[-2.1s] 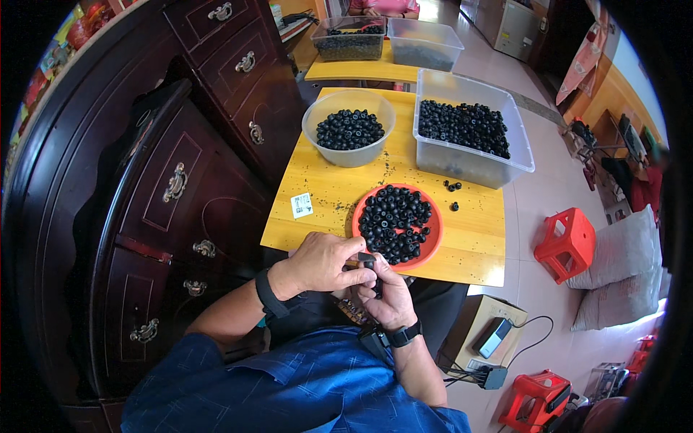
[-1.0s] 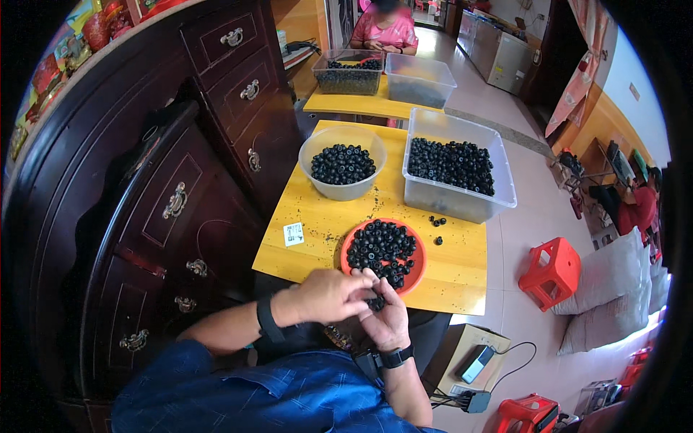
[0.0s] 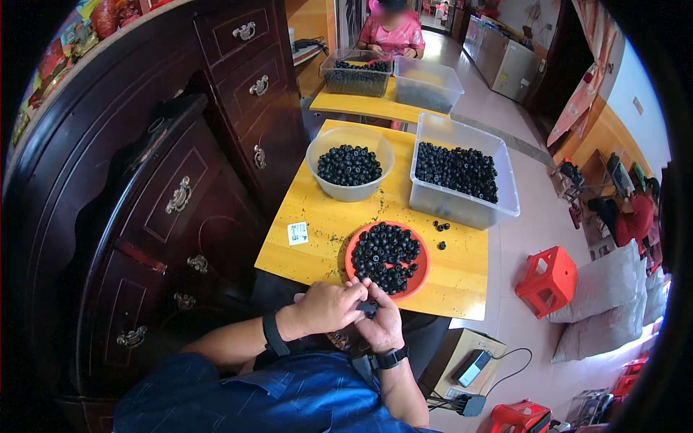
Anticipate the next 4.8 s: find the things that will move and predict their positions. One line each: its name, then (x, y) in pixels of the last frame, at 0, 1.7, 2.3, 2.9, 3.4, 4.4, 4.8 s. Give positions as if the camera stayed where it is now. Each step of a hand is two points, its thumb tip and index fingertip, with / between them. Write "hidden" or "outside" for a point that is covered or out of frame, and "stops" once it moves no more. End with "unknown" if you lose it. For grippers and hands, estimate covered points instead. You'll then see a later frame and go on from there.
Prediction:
small trimming knife: (365, 306) (348, 292) (354, 291) (358, 290) (358, 291) (349, 217) (359, 294)
left hand: (360, 309)/(361, 296) (359, 301)/(353, 289) (368, 306)/(353, 287) (369, 306)/(351, 289) (369, 307)/(356, 287) (358, 237)/(351, 226) (364, 300)/(366, 285)

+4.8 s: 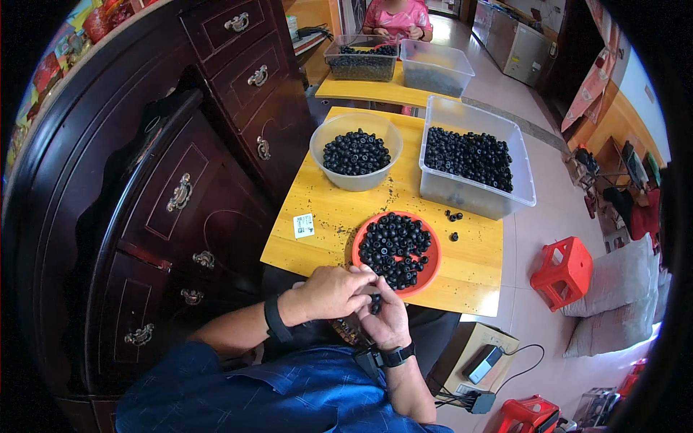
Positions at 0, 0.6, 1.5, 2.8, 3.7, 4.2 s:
small trimming knife: (367, 289) (365, 289) (350, 275) (364, 284) (368, 302) (366, 288)
left hand: (372, 296)/(375, 280) (365, 296)/(367, 280) (367, 278)/(367, 277) (374, 294)/(370, 278) (368, 310)/(369, 295) (371, 295)/(378, 281)
right hand: (384, 277)/(365, 267) (376, 282)/(365, 278) (388, 283)/(378, 278) (386, 280)/(378, 279) (384, 277)/(360, 272) (385, 281)/(373, 277)

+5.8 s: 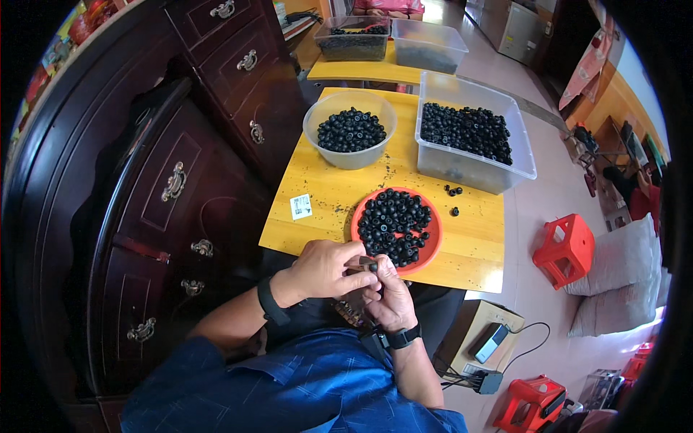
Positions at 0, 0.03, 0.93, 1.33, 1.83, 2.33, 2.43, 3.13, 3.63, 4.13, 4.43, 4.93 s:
small trimming knife: (361, 266) (360, 267) (367, 269) (362, 265) (364, 213) (385, 286) (384, 289) (371, 271) (370, 287) (372, 265) stops
left hand: (370, 276)/(365, 258) (371, 277)/(366, 257) (375, 281)/(364, 263) (373, 272)/(373, 261) (368, 217)/(364, 208) (385, 296)/(385, 283) (385, 295)/(385, 284) (378, 276)/(391, 256) (379, 271)/(389, 259) (380, 275)/(385, 258) (380, 267)/(384, 267) (388, 281)/(365, 261)
right hand: (383, 262)/(380, 263) (383, 262)/(380, 264) (385, 263)/(383, 268) (386, 264)/(381, 263) (389, 256)/(379, 259) (404, 255)/(386, 254) (403, 255)/(385, 253) (390, 261)/(379, 258) (397, 260)/(388, 256) stops

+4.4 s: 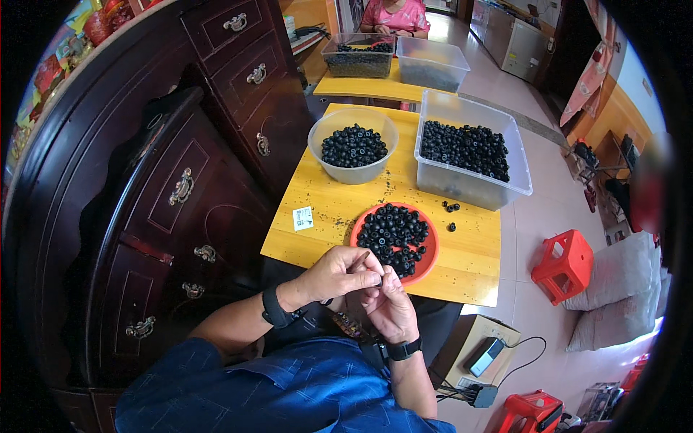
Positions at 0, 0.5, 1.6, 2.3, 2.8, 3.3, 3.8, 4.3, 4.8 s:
small trimming knife: (370, 274) (370, 272) (369, 272) (364, 269) (355, 156) (354, 261) (360, 272) (363, 271) (367, 270)
small black plastic ring: (452, 227) (452, 227) (452, 227) (452, 227) (452, 227) (453, 227) (426, 226) hidden hidden
left hand: (377, 277)/(380, 277) (384, 291)/(362, 271) (380, 283)/(368, 269) (374, 277)/(371, 276) (363, 170)/(356, 156) (359, 270)/(356, 257) (363, 278)/(360, 268) (368, 280)/(363, 267) (371, 279)/(364, 266)
right hand: (392, 277)/(386, 270) (393, 275)/(387, 269) (391, 272)/(388, 271) (384, 272)/(382, 273) (445, 245)/(447, 242) (450, 231)/(451, 223) (426, 233)/(428, 222) (394, 240)/(412, 216) (398, 239)/(412, 225)

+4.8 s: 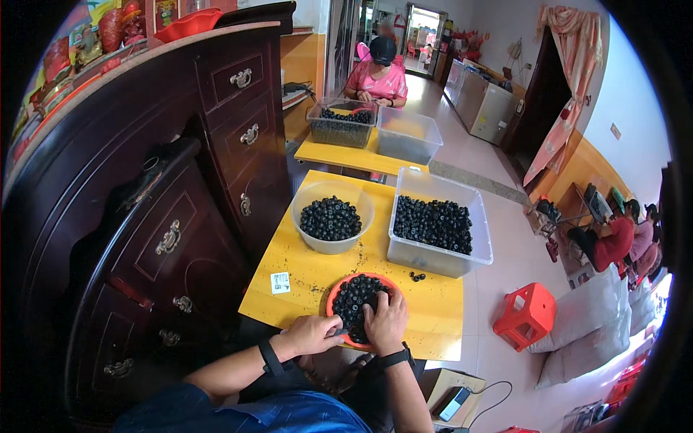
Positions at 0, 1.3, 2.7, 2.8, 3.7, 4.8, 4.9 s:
small trimming knife: (339, 332) (338, 331) (338, 333) (338, 333) (323, 337) stops
left hand: (343, 340)/(337, 328) (343, 340)/(337, 328) (340, 340)/(337, 328) (340, 340)/(337, 328) (329, 346)/(329, 334) (328, 349)/(326, 340) (328, 349)/(326, 340)
right hand: (368, 305)/(381, 293) (366, 307)/(379, 300) (366, 301)/(377, 302) (365, 301)/(377, 301) (389, 300)/(377, 305) (378, 312)/(364, 308) (379, 312)/(368, 309)

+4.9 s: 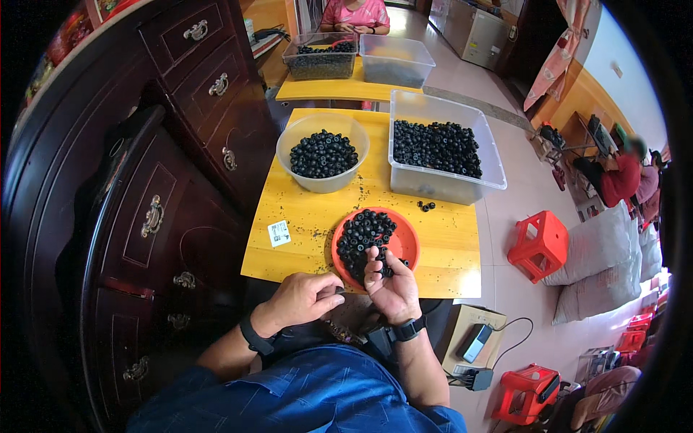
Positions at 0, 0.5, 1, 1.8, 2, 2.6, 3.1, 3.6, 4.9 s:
small trimming knife: (336, 290) (340, 289) (346, 288) (330, 299) (329, 293) (337, 291) (338, 293) (341, 300) (330, 236)
handful of black plastic rings: (383, 263) (381, 273) (359, 283) (355, 303) hidden hidden hidden hidden (352, 302)
small black plastic ring: hidden hidden hidden hidden (351, 283) (354, 288) (349, 296) (349, 300) hidden
left hand: (340, 300)/(336, 290) (346, 296)/(344, 285) (348, 293)/(349, 279) (349, 286)/(355, 274) (350, 289)/(357, 276) (340, 298)/(332, 284) (350, 309)/(334, 295) (354, 314)/(336, 300) (338, 247)/(334, 229)
right hand: (391, 251)/(378, 248) (391, 256)/(372, 248) (367, 267)/(349, 257) (361, 281)/(349, 277) (360, 281)/(349, 275) (363, 285)/(356, 280) (360, 290)/(350, 287) (359, 294)/(350, 295) (364, 285)/(346, 281)

